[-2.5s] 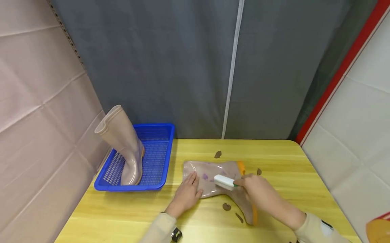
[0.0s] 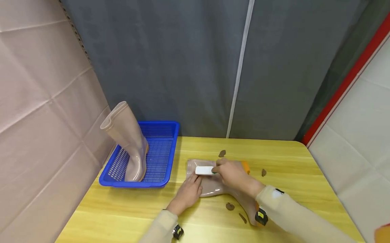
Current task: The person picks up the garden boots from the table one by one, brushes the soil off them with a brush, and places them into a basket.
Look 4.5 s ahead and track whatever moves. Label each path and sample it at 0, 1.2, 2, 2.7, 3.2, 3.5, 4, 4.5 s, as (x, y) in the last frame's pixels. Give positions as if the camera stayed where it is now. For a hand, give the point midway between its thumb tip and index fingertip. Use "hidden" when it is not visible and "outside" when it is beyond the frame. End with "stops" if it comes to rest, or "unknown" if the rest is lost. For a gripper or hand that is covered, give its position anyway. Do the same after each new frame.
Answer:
pink rubber boot with orange sole: (225, 182) (226, 180) (226, 181) (226, 181) (226, 182) (227, 182) (227, 183) (229, 172)
white brush with green handle: (212, 171) (228, 188) (226, 187) (244, 168) (252, 176) (252, 177) (254, 177) (258, 174)
right hand: (216, 174) (233, 190) (232, 187) (252, 174) (261, 180) (260, 182) (262, 182) (266, 178)

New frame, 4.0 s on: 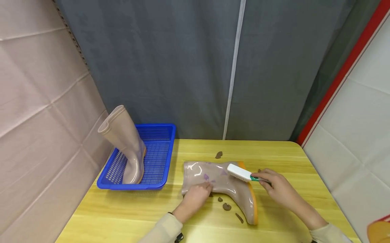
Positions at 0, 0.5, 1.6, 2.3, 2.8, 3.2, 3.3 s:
pink rubber boot with orange sole: (224, 183) (224, 172) (217, 165) (221, 165) (221, 163) (208, 150) hidden
white brush with green handle: (249, 176) (253, 172) (259, 168) (262, 172) (262, 172) (261, 172) hidden
left hand: (209, 189) (211, 171) (216, 162) (215, 174) (213, 164) (201, 155) unknown
right hand: (256, 181) (261, 177) (266, 173) (269, 177) stops

